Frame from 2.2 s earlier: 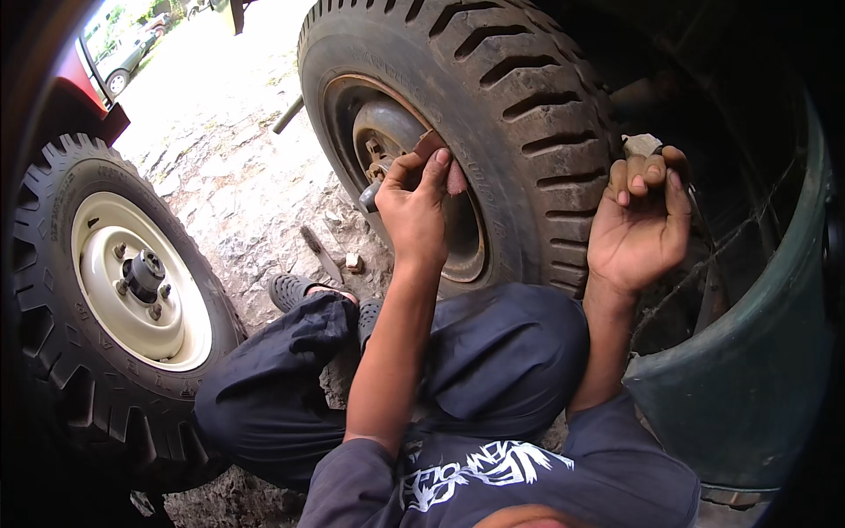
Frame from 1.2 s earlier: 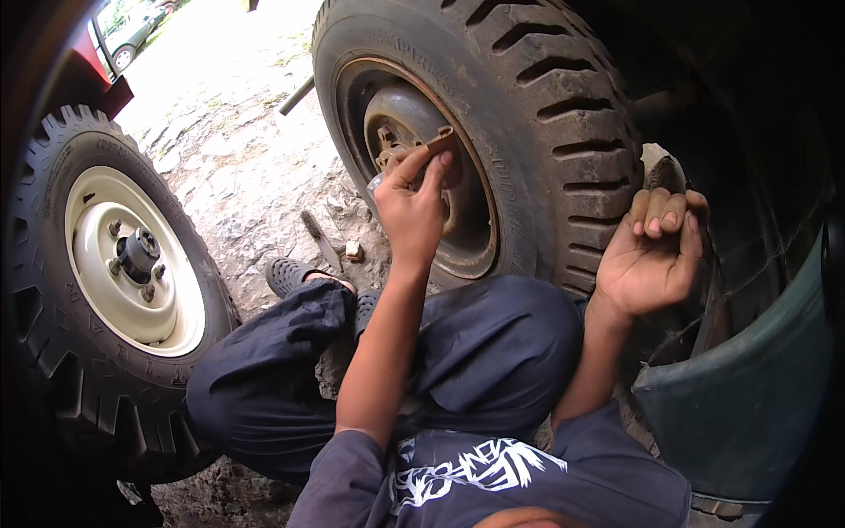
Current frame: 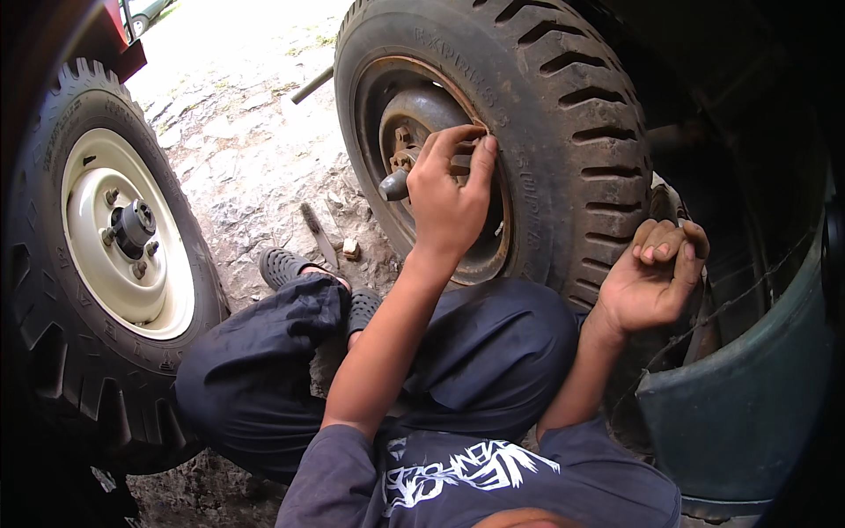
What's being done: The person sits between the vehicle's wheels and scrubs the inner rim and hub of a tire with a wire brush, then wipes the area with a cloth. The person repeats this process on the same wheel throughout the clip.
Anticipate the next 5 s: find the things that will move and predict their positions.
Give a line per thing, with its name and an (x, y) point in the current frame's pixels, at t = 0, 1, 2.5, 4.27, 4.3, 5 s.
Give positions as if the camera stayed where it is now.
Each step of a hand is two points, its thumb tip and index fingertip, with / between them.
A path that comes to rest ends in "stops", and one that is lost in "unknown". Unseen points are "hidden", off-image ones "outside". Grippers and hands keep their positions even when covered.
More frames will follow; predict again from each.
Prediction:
folded reddish-brown sandpaper: (478, 135) (464, 117) (497, 170) (492, 266) (495, 266) (474, 277)
left hand: (487, 140)/(476, 129) (480, 128)/(471, 122) (493, 150)/(495, 148) (505, 265)/(503, 260) (501, 271)/(499, 265) (484, 276)/(485, 271)
right hand: (691, 251)/(689, 219) (691, 255)/(690, 223) (687, 261)/(685, 230) (705, 235)/(703, 230) (704, 234)/(701, 229) (698, 240)/(688, 234)

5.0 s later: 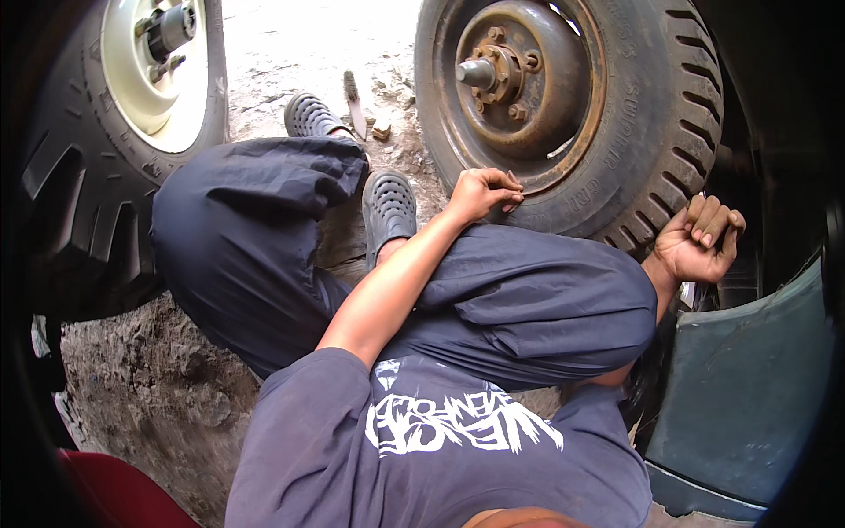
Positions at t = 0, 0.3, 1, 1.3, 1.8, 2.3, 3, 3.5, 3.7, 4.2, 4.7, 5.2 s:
folded reddish-brown sandpaper: (510, 190) (534, 169) (577, 124) (569, 145) (564, 151) (576, 115) (573, 69) (577, 56) (580, 100) (582, 88) (585, 76) (583, 72)
left hand: (521, 193)/(522, 189) (537, 163)/(537, 157) (581, 128)/(582, 119) (571, 155)/(573, 143) (567, 157)/(568, 146) (615, 149)/(586, 103) (631, 125)/(577, 64) (642, 131)/(584, 62) (618, 174)/(590, 106) (619, 163)/(590, 96) (623, 144)/(582, 77) (608, 135)/(585, 79)
right hand: (736, 230)/(733, 218) (724, 224)/(720, 211) (713, 232)/(709, 214) (715, 237)/(711, 217) (711, 235)/(705, 215) (715, 241)/(713, 218) (709, 225)/(702, 198) (702, 213)/(710, 209) (704, 231)/(704, 212) (702, 235)/(700, 207) (695, 224)/(688, 198) (685, 222)/(679, 196)

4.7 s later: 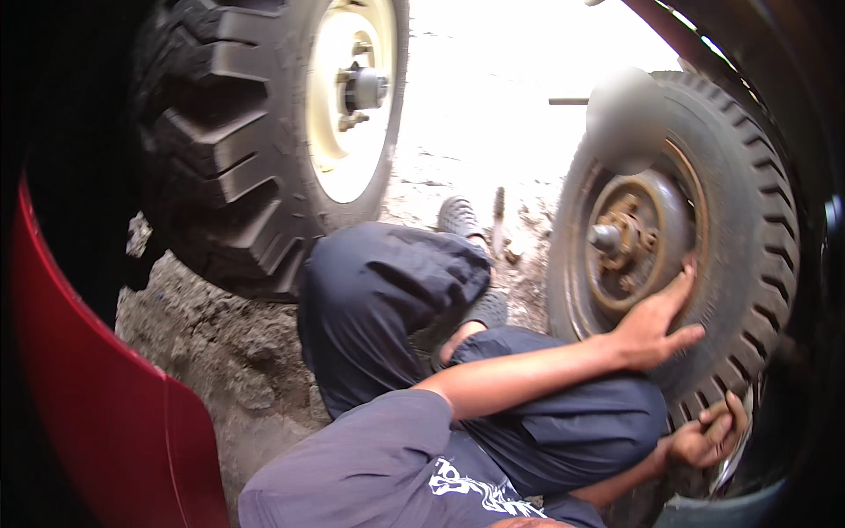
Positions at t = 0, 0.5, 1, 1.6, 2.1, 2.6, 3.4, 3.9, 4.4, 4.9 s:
folded reddish-brown sandpaper: (688, 264) (687, 261) (686, 232) (680, 186) (678, 175) (681, 187) (688, 259) (645, 275) (648, 271) (638, 261)
left hand: (697, 335)/(686, 263) (688, 325)/(688, 266) (703, 288)/(690, 232) (711, 236)/(694, 201) (705, 225)/(692, 191) (704, 236)/(690, 196) (689, 269)/(689, 254) (639, 270)/(639, 253) (642, 264)/(645, 241) (630, 253)/(638, 243)
right hand: (731, 418)/(735, 392) (720, 415)/(725, 391) (720, 416)/(724, 392) (719, 424)/(723, 402) (716, 419)/(720, 397) (714, 414)/(717, 395) (717, 420)/(719, 400) (696, 385)/(707, 363) (669, 265)/(676, 249) (646, 265)/(650, 243)

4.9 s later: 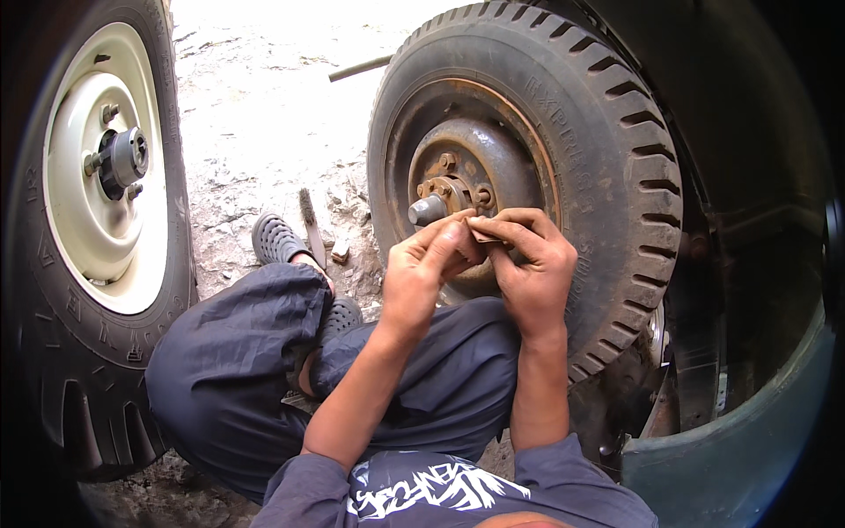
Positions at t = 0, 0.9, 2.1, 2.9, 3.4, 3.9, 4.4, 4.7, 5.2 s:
folded reddish-brown sandpaper: (475, 238) (540, 185) (538, 233) (534, 237) (494, 267) (442, 245) (471, 265) (455, 232) (469, 205)
left hand: (462, 233)/(468, 213) (551, 175)/(547, 169) (543, 218)/(534, 215) (539, 228)/(529, 227) (501, 268)/(497, 260) (437, 239)/(437, 218) (463, 267)/(462, 238) (443, 241)/(442, 226) (475, 257)/(477, 220)
right hand: (486, 239)/(483, 216) (620, 314)/(599, 306) (640, 355)/(630, 350) (583, 387)/(568, 373) (532, 332)/(518, 318) (468, 266)/(472, 221) (461, 283)/(473, 247) (469, 273)/(494, 223) (459, 292)/(478, 224)

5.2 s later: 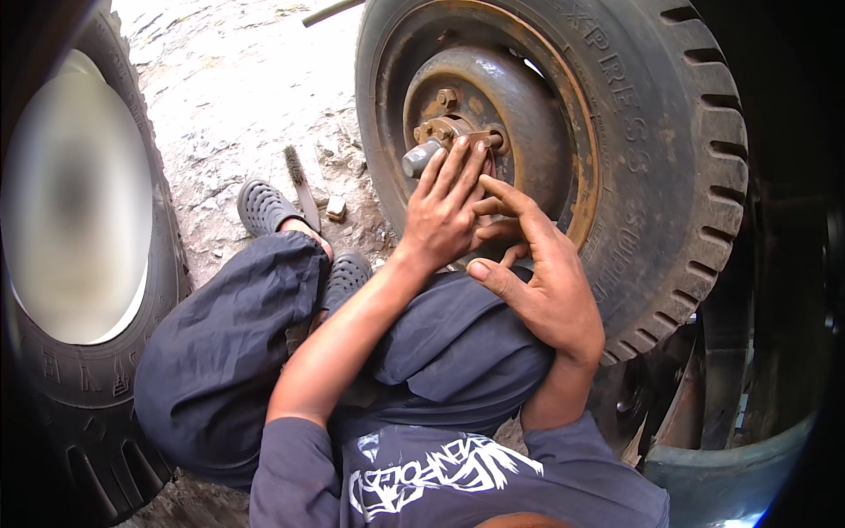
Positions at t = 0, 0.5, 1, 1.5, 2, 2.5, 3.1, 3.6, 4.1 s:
folded reddish-brown sandpaper: (478, 149) (473, 159) (465, 158) (459, 149) (456, 120) hidden hidden hidden hidden
left hand: (488, 211)/(488, 168) (496, 236)/(501, 183) (481, 222)/(486, 170) (482, 217)/(481, 163) (479, 191)/(475, 129) (481, 182)/(467, 117) (453, 157)/(438, 115) (450, 154)/(436, 122) (456, 155)/(441, 127)
right hand: (468, 269)/(489, 179) (470, 274)/(477, 193) (465, 280)/(476, 194) (471, 272)/(489, 180) (582, 235)/(582, 149) (580, 237)/(568, 156) (564, 242)/(544, 158) (560, 258)/(538, 164) (559, 264)/(534, 169)

